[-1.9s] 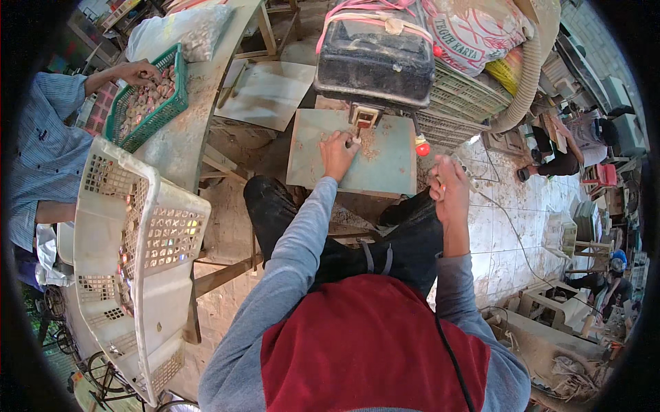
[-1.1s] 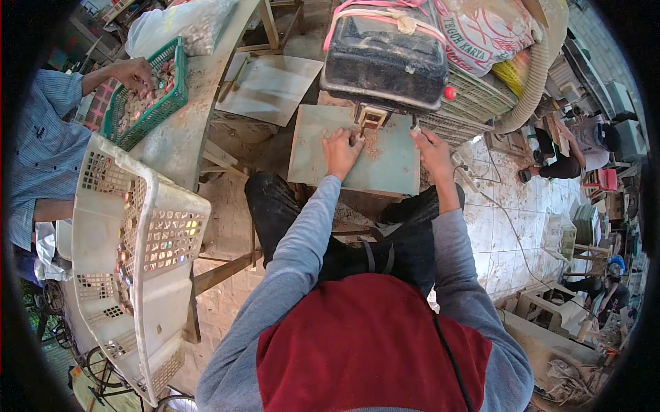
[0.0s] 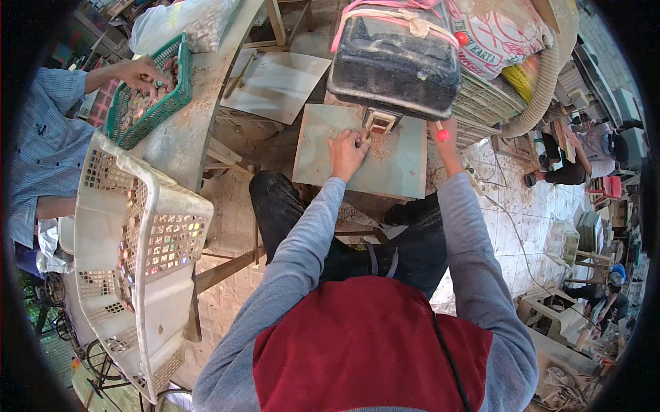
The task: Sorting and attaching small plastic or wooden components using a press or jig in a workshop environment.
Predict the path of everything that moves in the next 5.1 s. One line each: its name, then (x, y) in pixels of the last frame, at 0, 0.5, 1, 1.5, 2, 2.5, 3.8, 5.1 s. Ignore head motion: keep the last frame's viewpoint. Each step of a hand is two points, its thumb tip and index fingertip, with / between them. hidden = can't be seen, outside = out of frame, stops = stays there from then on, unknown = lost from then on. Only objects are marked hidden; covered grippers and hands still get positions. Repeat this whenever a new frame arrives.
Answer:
drill press feed handle with red knobs: (440, 131) (434, 134) (431, 148) (431, 148) (431, 148) (431, 148) (431, 148) (447, 122)
small round wooden piece: (366, 141) (364, 139) (353, 144) hidden hidden hidden hidden hidden
small round wooden piece: hidden hidden hidden hidden hidden (380, 208) (364, 139) (366, 140)
handful of small wooden pieces: hidden hidden (429, 213) (400, 226) (389, 228) (389, 228) (444, 186) hidden
left hand: (368, 143)/(360, 140) (367, 144)/(361, 138) (356, 146)/(350, 144) (199, 56)/(220, 50) (387, 218)/(390, 204) (383, 215)/(384, 198) (368, 145)/(361, 137) (368, 144)/(361, 136)
right hand: (427, 111)/(429, 100) (431, 102)/(433, 93) (433, 195)/(423, 185) (403, 204)/(395, 207) (395, 208)/(388, 203) (390, 207)/(384, 202) (446, 160)/(438, 158) (417, 120)/(425, 119)

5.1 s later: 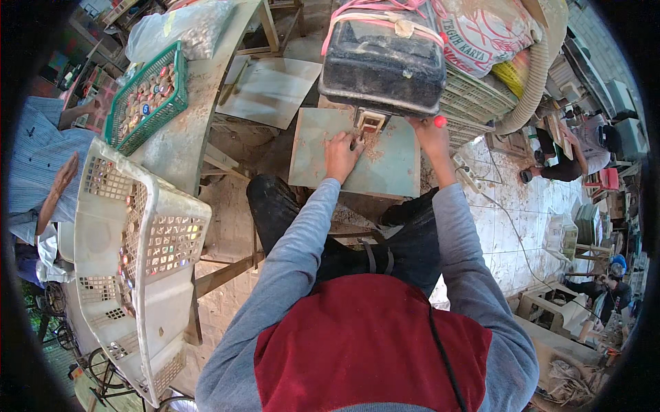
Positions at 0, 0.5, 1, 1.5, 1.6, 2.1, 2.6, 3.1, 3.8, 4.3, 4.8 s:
drill press feed handle with red knobs: (438, 121) (426, 136) (417, 135) (424, 147) (424, 147) (424, 147) (424, 147) (424, 147) (422, 147) (413, 131) (413, 123)
small round wooden piece: hidden hidden hidden hidden hidden (392, 207) (378, 207) (351, 163) (357, 142) stops
handful of small wooden pieces: hidden hidden hidden (420, 222) (416, 220) (401, 219) (386, 221) (400, 222) hidden hidden hidden
left hand: (362, 146)/(355, 138) (361, 146)/(354, 139) (362, 145)/(355, 140) (239, 90)/(250, 87) (209, 75)/(223, 68) (378, 210)/(382, 191) (374, 203)/(375, 192) (354, 169)/(349, 156) (360, 148)/(354, 140) (362, 146)/(355, 134) (362, 146)/(358, 135)
right hand: (409, 120)/(417, 118) (421, 97)/(423, 85) (417, 142)/(415, 146) (420, 199)/(411, 202) (416, 198)/(407, 202) (400, 203)/(386, 192) (392, 201)/(384, 202) (406, 198)/(396, 203) (428, 150)/(424, 147) (411, 140)/(420, 134) (411, 133)/(419, 125)

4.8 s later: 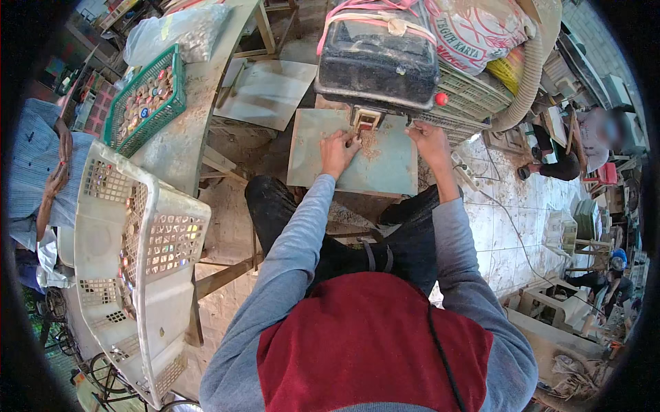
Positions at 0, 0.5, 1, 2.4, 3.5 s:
drill press feed handle with red knobs: (409, 122) (409, 120) (436, 115) (422, 132) (421, 140)
left hand: (359, 145)/(355, 135) (359, 146)/(353, 137) (359, 145)/(353, 135) (359, 146)/(351, 140) (204, 84)/(222, 75)
right hand: (407, 131)/(416, 123) (407, 127)/(414, 119) (407, 121)/(414, 117) (418, 95)/(419, 82) (387, 202)/(375, 204)

